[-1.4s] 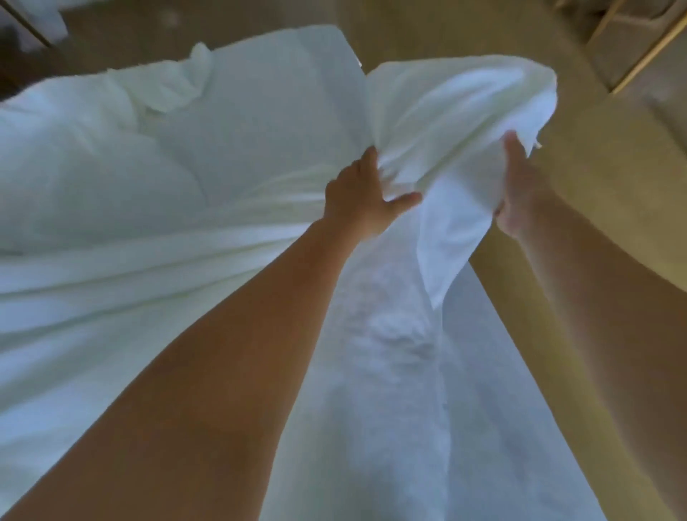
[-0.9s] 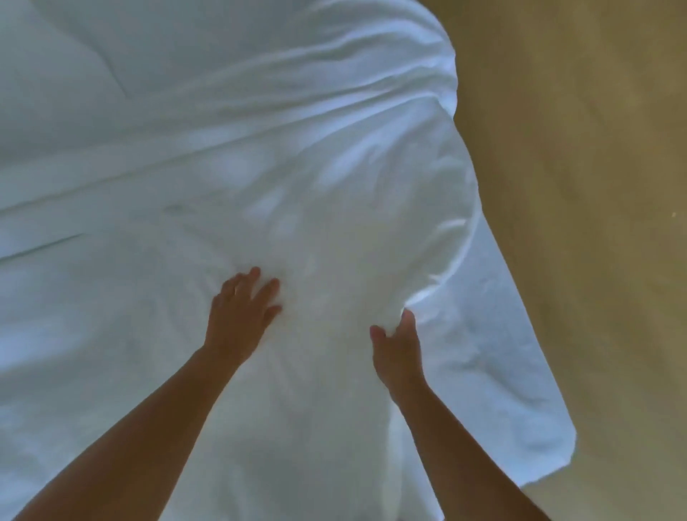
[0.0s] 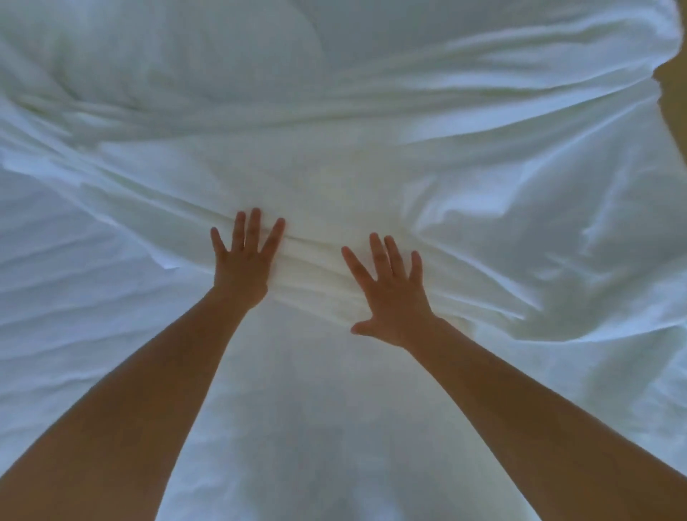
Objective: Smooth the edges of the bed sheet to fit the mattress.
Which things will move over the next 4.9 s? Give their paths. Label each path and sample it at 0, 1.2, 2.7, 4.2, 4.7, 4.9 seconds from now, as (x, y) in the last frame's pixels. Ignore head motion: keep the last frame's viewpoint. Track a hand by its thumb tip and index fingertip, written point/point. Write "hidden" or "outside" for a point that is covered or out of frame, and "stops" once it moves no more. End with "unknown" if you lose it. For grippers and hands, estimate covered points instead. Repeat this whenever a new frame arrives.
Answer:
white bed sheet: (354, 172) (221, 259) outside outside outside outside
left hand: (266, 280)/(275, 213) (163, 415)/(168, 394) outside outside outside outside
right hand: (349, 322)/(351, 243) (102, 337)/(160, 260) outside outside outside outside

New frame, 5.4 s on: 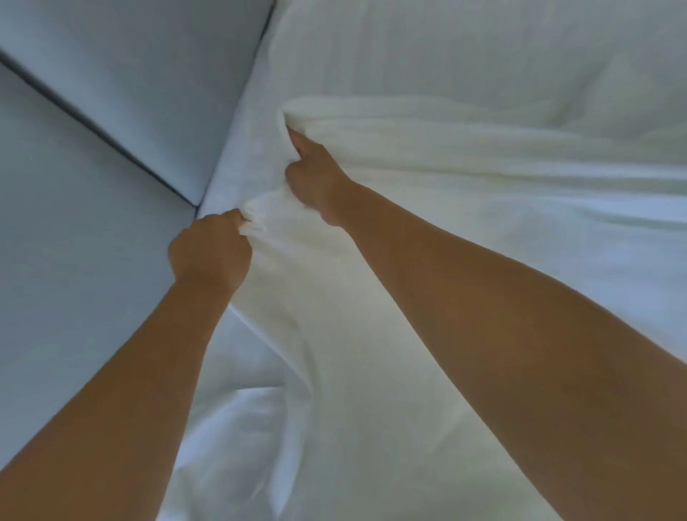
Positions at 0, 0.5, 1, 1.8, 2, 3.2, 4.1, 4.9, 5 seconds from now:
white bed sheet: (462, 301) (500, 329) (521, 297) (406, 214) (394, 222) (322, 431) outside outside outside
left hand: (223, 231)/(237, 215) (373, 193)/(323, 172) (452, 181)/(441, 186) (337, 179)/(316, 158) (333, 172)/(317, 154) outside outside outside outside
right hand: (297, 177)/(284, 129) (500, 232)/(534, 217) (560, 207)/(577, 204) (356, 186)/(357, 156) (361, 175)/(366, 146) outside/(252, 509) outside outside outside

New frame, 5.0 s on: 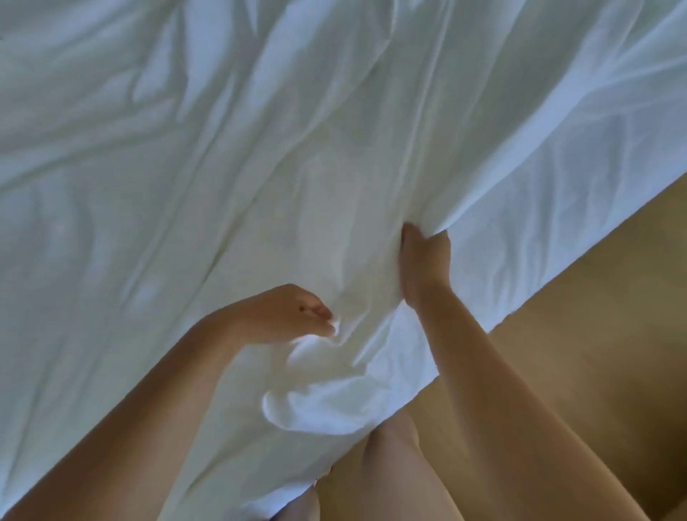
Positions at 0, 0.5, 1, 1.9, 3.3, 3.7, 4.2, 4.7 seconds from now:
white bed sheet: (258, 193) (294, 204) (314, 211) (141, 201) outside outside outside outside
left hand: (332, 326)/(337, 323) (370, 288)/(386, 273) (365, 276)/(357, 284) outside outside outside outside outside
right hand: (403, 230)/(408, 222) (438, 249)/(487, 270) (418, 372)/(461, 338) (91, 254)/(99, 250) outside outside outside outside

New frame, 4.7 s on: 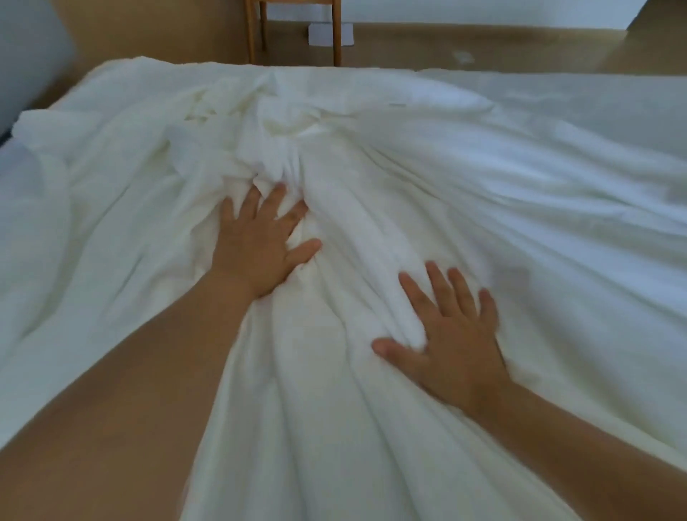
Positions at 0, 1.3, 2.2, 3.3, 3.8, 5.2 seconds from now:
white bed sheet: (333, 269) outside hidden hidden outside hidden

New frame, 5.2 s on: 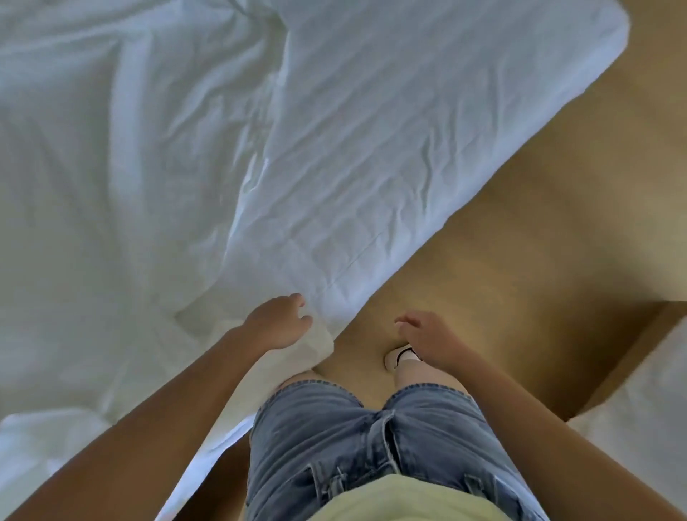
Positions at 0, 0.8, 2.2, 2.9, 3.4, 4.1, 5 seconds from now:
left hand: (310, 312)/(301, 297) (616, 141)/(602, 148) outside outside outside outside outside
right hand: (399, 326)/(394, 335) outside/(675, 197) outside outside outside outside outside

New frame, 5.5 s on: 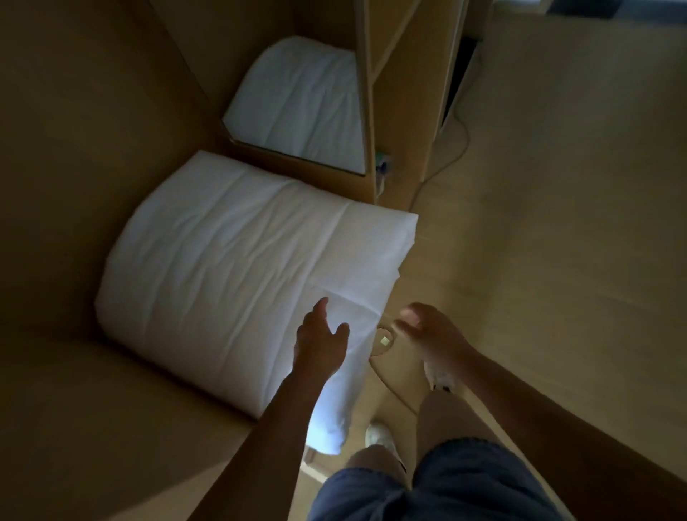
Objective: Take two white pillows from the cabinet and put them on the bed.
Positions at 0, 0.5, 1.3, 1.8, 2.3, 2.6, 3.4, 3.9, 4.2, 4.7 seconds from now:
white pillow: (258, 285) (276, 252) (298, 256) (270, 270) (191, 348) (217, 333) (235, 351) (363, 462) outside outside
white pillow: hidden hidden (348, 246) (338, 206) (254, 261) (284, 238) (289, 260) (427, 344) (546, 481) outside
left hand: (343, 322)/(324, 297) (400, 214)/(390, 203) (391, 251)/(378, 257) (367, 275)/(355, 289) (242, 365)/(209, 359) (254, 315)/(160, 321) (230, 318)/(203, 356) outside outside outside
right hand: (392, 319)/(399, 310) (390, 223)/(407, 224) (362, 262)/(363, 270) (340, 236)/(365, 253) (281, 295)/(320, 299) (295, 229)/(321, 216) (261, 260)/(283, 255) (444, 401)/(469, 372) outside/(595, 490) outside

